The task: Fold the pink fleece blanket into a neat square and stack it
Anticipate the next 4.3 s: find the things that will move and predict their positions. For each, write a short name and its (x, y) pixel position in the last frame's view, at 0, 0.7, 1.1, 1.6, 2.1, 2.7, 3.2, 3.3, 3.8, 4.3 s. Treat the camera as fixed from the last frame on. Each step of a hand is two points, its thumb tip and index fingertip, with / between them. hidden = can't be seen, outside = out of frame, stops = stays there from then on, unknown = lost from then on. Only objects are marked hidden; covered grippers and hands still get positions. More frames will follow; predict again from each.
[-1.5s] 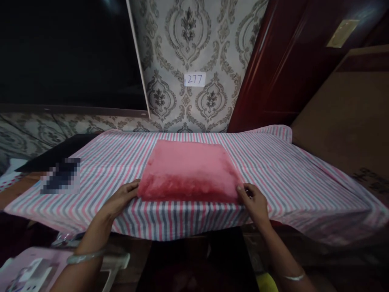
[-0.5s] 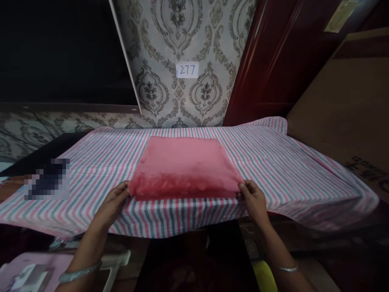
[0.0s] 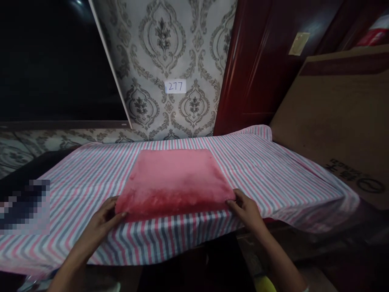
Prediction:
left hand: (129, 213)/(127, 204) (139, 168)/(137, 165) (138, 193)/(136, 200) (136, 204)/(135, 203) (131, 210)/(129, 212) (138, 194)/(138, 194) (143, 180)/(140, 179) (142, 180)/(138, 181) (138, 198)/(131, 199) (131, 199)/(130, 188)
right hand: (226, 200)/(227, 197) (216, 169)/(216, 164) (215, 187)/(217, 183) (218, 189)/(220, 189) (222, 197)/(225, 201) (214, 181)/(215, 178) (211, 169)/(211, 172) (212, 170)/(212, 172) (217, 194)/(222, 199) (213, 195)/(210, 180)

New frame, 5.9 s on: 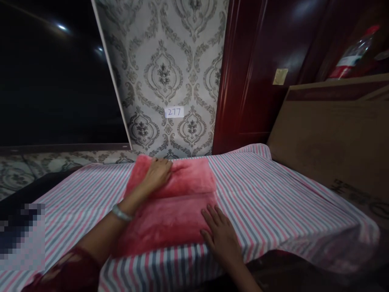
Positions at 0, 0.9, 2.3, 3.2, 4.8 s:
pink fleece blanket: (170, 203) (171, 206) (173, 205) (179, 209) (173, 213)
left hand: (170, 171)/(170, 170) (123, 243)/(119, 218) (170, 191)/(168, 179) (171, 194)/(169, 181) unknown
right hand: (204, 228)/(201, 211) (231, 214)/(227, 208) (209, 169)/(205, 167) (203, 174)/(202, 174) (205, 171)/(206, 172)

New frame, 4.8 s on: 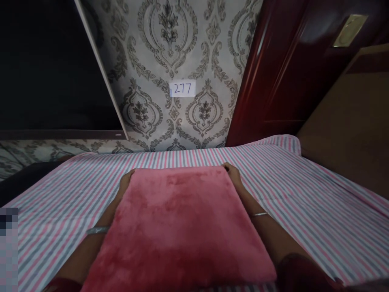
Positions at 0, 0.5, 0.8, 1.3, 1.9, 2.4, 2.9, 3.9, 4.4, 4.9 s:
pink fleece blanket: (181, 221) (181, 221) (179, 222) (179, 219) (184, 207) (185, 200) (189, 205) (191, 212) (185, 207) (185, 207)
right hand: (222, 170)/(222, 171) (224, 166)/(227, 164) (221, 167)/(220, 166) (218, 171)/(218, 155) (221, 169)/(220, 156) (227, 166)/(221, 163) (252, 216)/(241, 195) (250, 209)/(249, 189) (203, 202)/(205, 184) (203, 200)/(203, 184)

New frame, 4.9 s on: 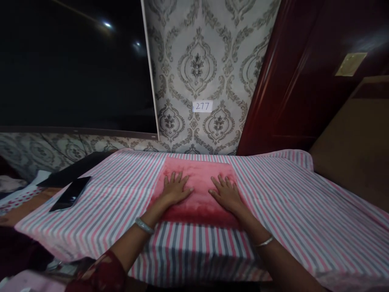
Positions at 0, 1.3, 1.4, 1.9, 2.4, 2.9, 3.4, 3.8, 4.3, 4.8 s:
left hand: (194, 188)/(188, 175) (188, 165)/(184, 160) (190, 166)/(186, 160) (207, 227)/(210, 203) (202, 226)/(210, 205) (196, 220)/(200, 201) (185, 230)/(189, 205) (187, 229)/(187, 204) (184, 220)/(188, 199) (241, 239)/(243, 210)
right hand: (211, 189)/(213, 178) (210, 170)/(212, 165) (211, 169)/(213, 164) (193, 186)/(188, 177) (194, 168)/(192, 163) (190, 168)/(188, 162) (166, 175)/(164, 168) (170, 163)/(170, 162) (192, 181)/(188, 172) (211, 178)/(206, 169)

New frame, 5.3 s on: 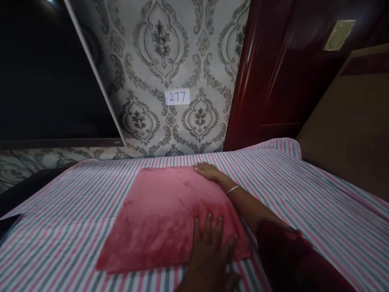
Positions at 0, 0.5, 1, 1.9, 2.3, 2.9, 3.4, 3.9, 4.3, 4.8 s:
left hand: (238, 282)/(236, 238) (209, 264)/(211, 233) (202, 275)/(199, 235) (153, 246)/(154, 223) (151, 247)/(155, 223) (146, 245)/(149, 220) (183, 193)/(189, 182) (181, 179)/(183, 169) (204, 185)/(210, 175) (215, 177)/(217, 169)
right hand: (194, 169)/(193, 166) (180, 185)/(174, 177) (172, 180)/(170, 172) (135, 202)/(132, 190) (143, 178)/(144, 175) (154, 235)/(148, 214) (164, 252)/(153, 231) (165, 249)/(154, 227) (188, 246)/(178, 223) (200, 243)/(188, 220)

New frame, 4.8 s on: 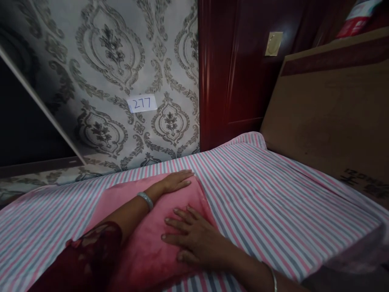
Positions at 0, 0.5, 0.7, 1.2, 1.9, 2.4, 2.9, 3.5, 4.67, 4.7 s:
pink fleece blanket: (153, 227) (153, 227) (153, 227) (153, 227) (153, 227) (153, 227) (150, 231) (150, 231) (137, 279) (137, 279)
left hand: (190, 182)/(194, 174) (190, 180)/(191, 171) (179, 176)/(185, 173) (166, 210)/(174, 193) (150, 202)/(158, 190) (135, 224)/(144, 207) (77, 259)/(88, 246) (84, 266)/(91, 248) outside/(60, 287) outside/(74, 289)
right hand: (174, 263)/(161, 239) (175, 262)/(163, 239) (171, 265)/(160, 239) (141, 286)/(130, 265) (136, 284)/(124, 263) outside/(94, 289) (215, 217)/(214, 200) (205, 220)/(202, 209) (215, 253)/(214, 221) (214, 254)/(212, 222)

